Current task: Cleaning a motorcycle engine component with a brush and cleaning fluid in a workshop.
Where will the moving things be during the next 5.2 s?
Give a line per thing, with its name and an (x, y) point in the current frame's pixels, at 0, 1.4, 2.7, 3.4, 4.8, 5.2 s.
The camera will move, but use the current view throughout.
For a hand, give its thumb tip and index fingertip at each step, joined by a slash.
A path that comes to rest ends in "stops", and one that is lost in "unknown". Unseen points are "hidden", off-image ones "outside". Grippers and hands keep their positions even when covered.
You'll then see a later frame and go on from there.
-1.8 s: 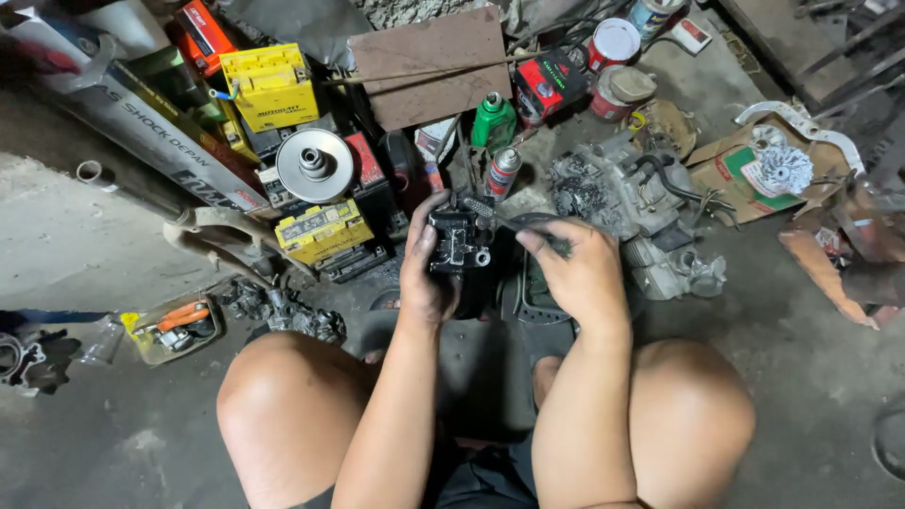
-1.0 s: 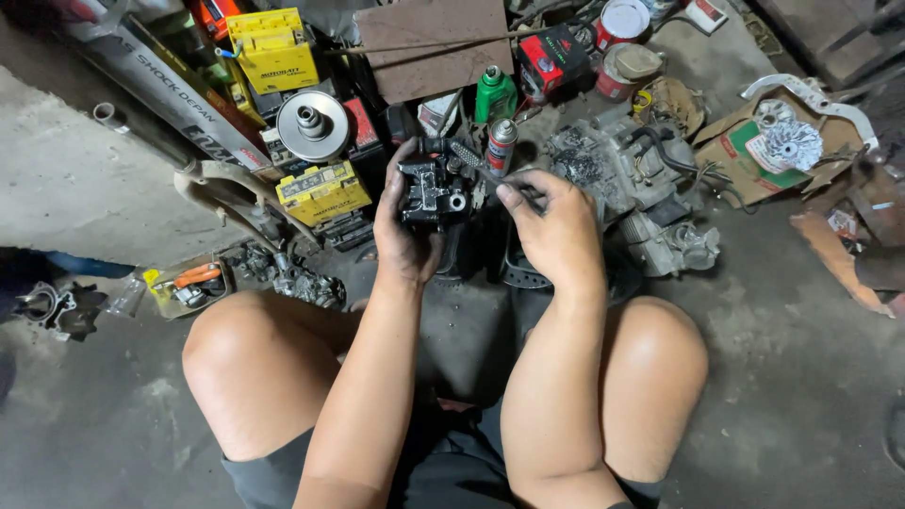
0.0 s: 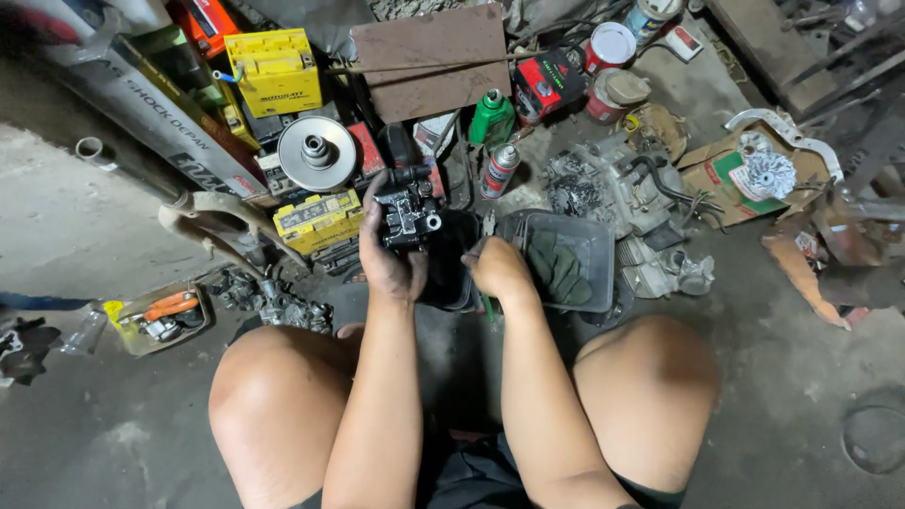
black brake caliper: (406, 212) (453, 212) (476, 223) (470, 219) (456, 214) (457, 215)
small cleaning brush: (468, 254) (484, 224) (505, 214) (485, 244) (481, 234) (471, 244)
left hand: (373, 208)/(380, 174) (417, 200)/(435, 174) (439, 201)/(477, 184) (442, 215)/(474, 190) (398, 194)/(442, 169) (392, 196)/(447, 169)
right hand: (471, 260)/(476, 259) (494, 235)/(486, 235) (517, 218)/(510, 214) (496, 248)/(490, 245) (499, 238)/(490, 238) (488, 248)/(481, 245)

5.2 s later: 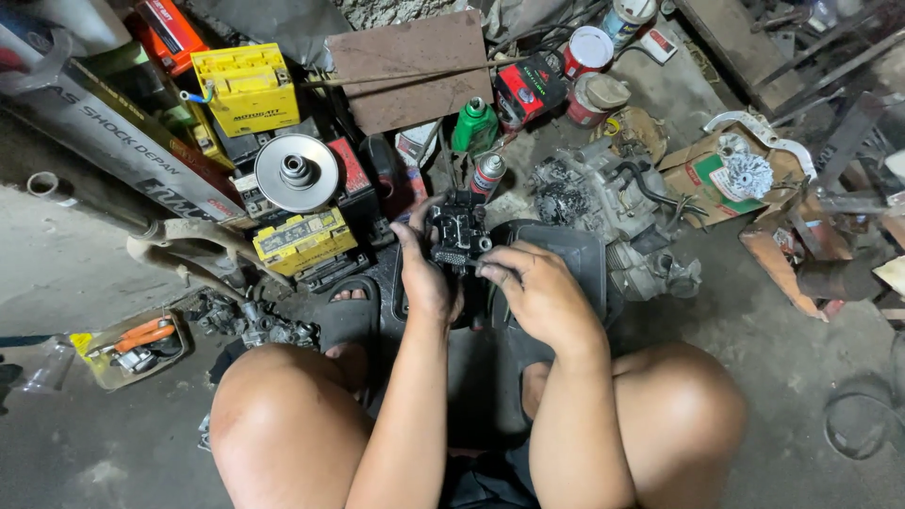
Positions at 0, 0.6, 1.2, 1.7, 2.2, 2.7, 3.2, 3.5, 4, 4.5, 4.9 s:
black brake caliper: (457, 233) (451, 230) (444, 230) (441, 230) (435, 230) (437, 230) (450, 238) (455, 244) (441, 236) (441, 238) (446, 232)
small cleaning brush: (472, 263) (485, 263) (495, 259) (479, 257) (488, 262) (490, 263) (483, 277) (482, 280) (488, 264) (499, 243) (484, 258)
left hand: (390, 217)/(444, 187) (381, 219)/(426, 191) (379, 216)/(423, 198) (398, 213)/(424, 204) (398, 214)/(431, 211) (395, 211)/(431, 204) (417, 216)/(433, 202) (423, 219)/(435, 208) (401, 219)/(429, 208) (406, 212)/(442, 205) (407, 204)/(438, 200)
right hand: (490, 266)/(482, 263) (500, 268)/(494, 264) (511, 263)/(505, 257) (497, 263)/(489, 257) (503, 266)/(496, 262) (502, 269)/(495, 265) (497, 282)/(494, 277) (491, 284)/(487, 280) (504, 267)/(497, 264) (510, 250)/(504, 242) (499, 260)/(491, 257)

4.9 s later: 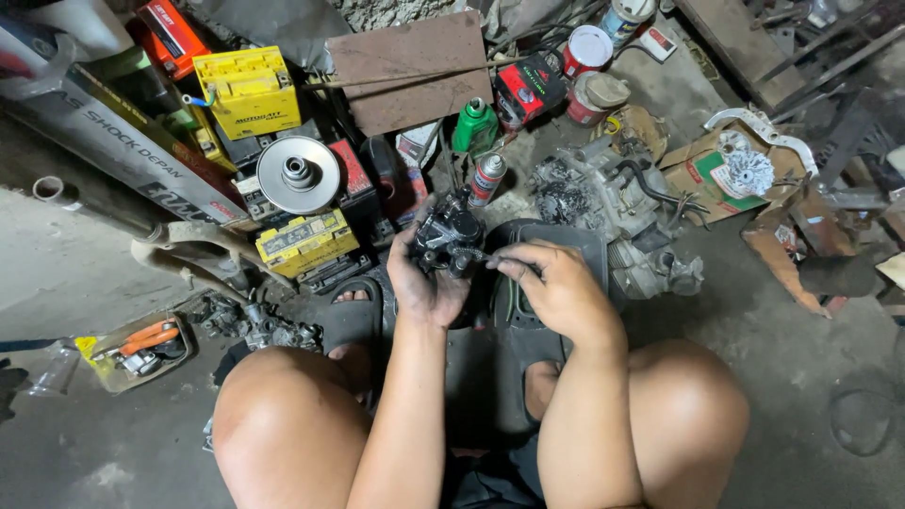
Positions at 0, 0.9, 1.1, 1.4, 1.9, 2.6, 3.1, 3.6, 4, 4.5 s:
black brake caliper: (448, 233) (458, 237) (455, 236) (456, 236) (450, 237) (439, 241) (443, 241) (452, 251) (477, 256) (472, 269)
small cleaning brush: (486, 259) (490, 246) (492, 241) (488, 241) (480, 250) (498, 236) (508, 229) (511, 230) (512, 227) (531, 233)
left hand: (410, 206)/(440, 201) (419, 216)/(451, 219) (416, 214)/(450, 221) (417, 218)/(450, 223) (412, 219)/(452, 220) (402, 220)/(446, 224) (404, 222)/(451, 220) (417, 239)/(442, 215) (461, 261)/(473, 225) (445, 268)/(475, 220)
right hand: (502, 261)/(494, 258) (506, 249)/(497, 244) (506, 246)/(498, 239) (503, 245)/(494, 240) (499, 252)/(490, 250) (515, 246)/(506, 244) (520, 241)/(515, 239) (527, 241)/(521, 241) (524, 244)/(518, 246) (553, 243)/(538, 237)

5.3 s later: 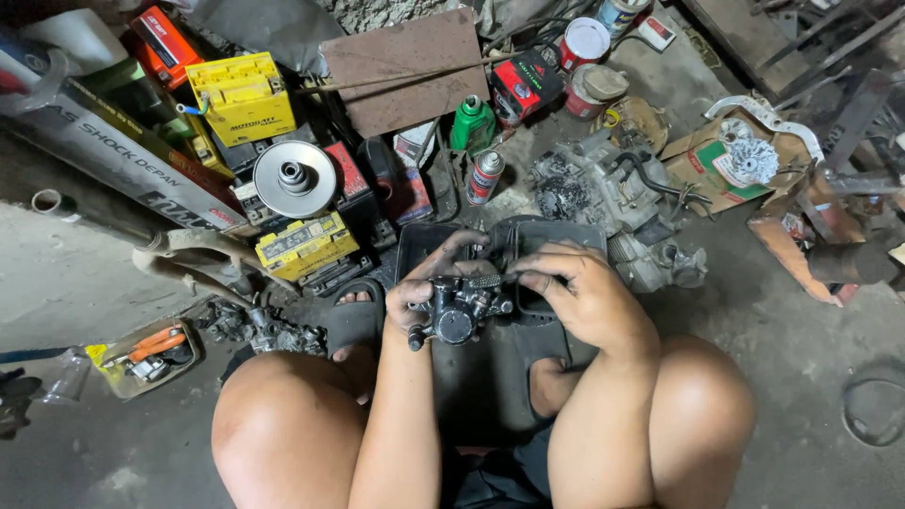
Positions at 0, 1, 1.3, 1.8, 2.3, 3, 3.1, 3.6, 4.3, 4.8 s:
black brake caliper: (457, 307) (463, 266) (462, 235) (396, 235) (403, 241) (405, 248) (407, 248) (424, 252) stops
small cleaning brush: (506, 279) hidden hidden (472, 249) (450, 273) (482, 232) (478, 233) (460, 252) (464, 256) (476, 258)
left hand: (425, 295)/(486, 235) (394, 218)/(468, 236) (433, 220)/(431, 218) (362, 206)/(387, 205) (358, 213)/(400, 211) (357, 218)/(407, 218) (362, 218)/(409, 219) (393, 218)/(410, 217) (388, 204)/(393, 209) (392, 202)/(385, 219)
right hand: (522, 275)/(508, 274) (483, 293)/(490, 256) (458, 260)/(478, 231) (483, 266)/(485, 260) (463, 286)/(459, 273) (497, 250)/(500, 237) (490, 245)/(488, 234) (481, 262)/(475, 248) (480, 269)/(477, 259) (495, 273)/(490, 264)

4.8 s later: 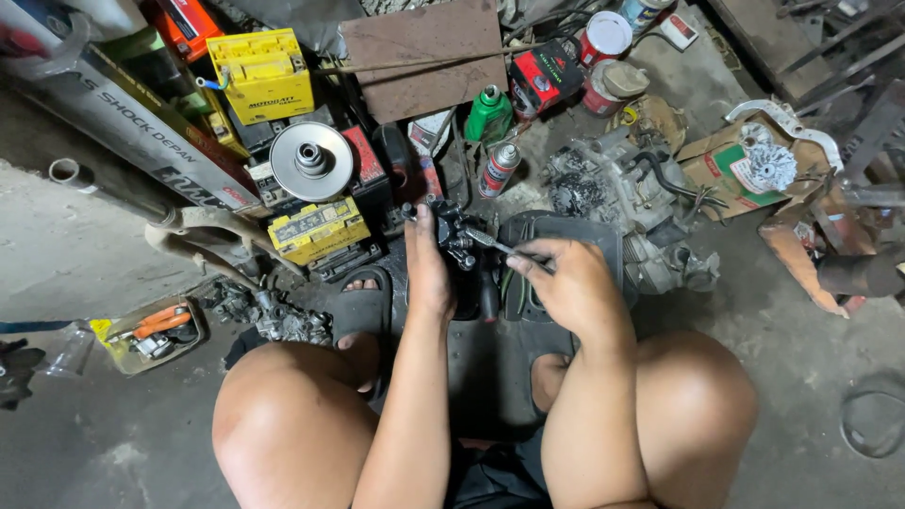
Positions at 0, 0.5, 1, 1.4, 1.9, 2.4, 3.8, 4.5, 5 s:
small cleaning brush: (502, 247) (500, 244) (499, 243) (497, 248) (500, 248) (499, 247) (484, 261) (494, 264) (503, 256)
left hand: (424, 185)/(410, 202) (430, 186)/(414, 200) (436, 186)/(422, 192) (431, 193)/(427, 191) (439, 188)/(415, 198) (441, 187)/(414, 199) (380, 208)/(444, 207) (384, 206)/(444, 207) (385, 201)/(447, 202)
right hand: (521, 264)/(515, 254) (517, 260)/(512, 250) (516, 257)/(508, 246) (515, 261)/(509, 249) (516, 263)/(510, 254) (517, 261)/(507, 254) (497, 271)/(491, 268) (513, 273)/(507, 263) (520, 267)/(513, 259)

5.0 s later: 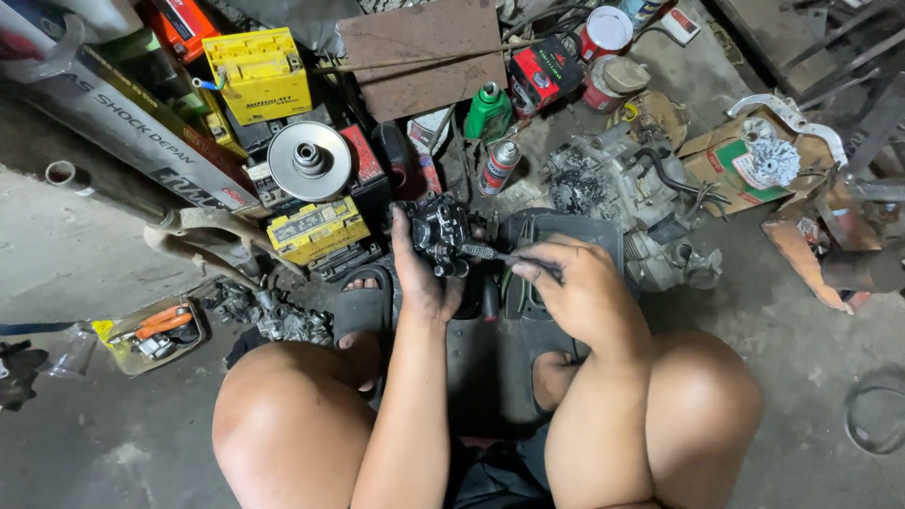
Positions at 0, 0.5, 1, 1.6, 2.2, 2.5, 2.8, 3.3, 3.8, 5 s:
black brake caliper: (436, 232) (442, 231) (444, 230) (452, 225) (443, 208) (448, 218) (440, 223) (435, 223) (430, 228) (421, 237)
small cleaning brush: (501, 256) (483, 269) (489, 267) (515, 263) (522, 261) (502, 251) (512, 255) (485, 251) (499, 249) (477, 254)
left hand: (383, 201)/(445, 202) (391, 203)/(445, 200) (403, 204)/(435, 197) (429, 193)/(443, 173) (419, 204)/(399, 214) (424, 201)/(401, 208) (404, 203)/(394, 213) (386, 195)/(379, 220) (377, 199)/(416, 186) (385, 210)/(406, 222)
right hand: (518, 266)/(511, 258) (502, 277)/(495, 269) (513, 277)/(506, 269) (533, 275)/(529, 267) (540, 277)/(537, 266) (518, 263)/(512, 253) (530, 269)/(523, 259) (504, 268)/(498, 257) (519, 261)/(510, 252) (497, 273)/(492, 271)

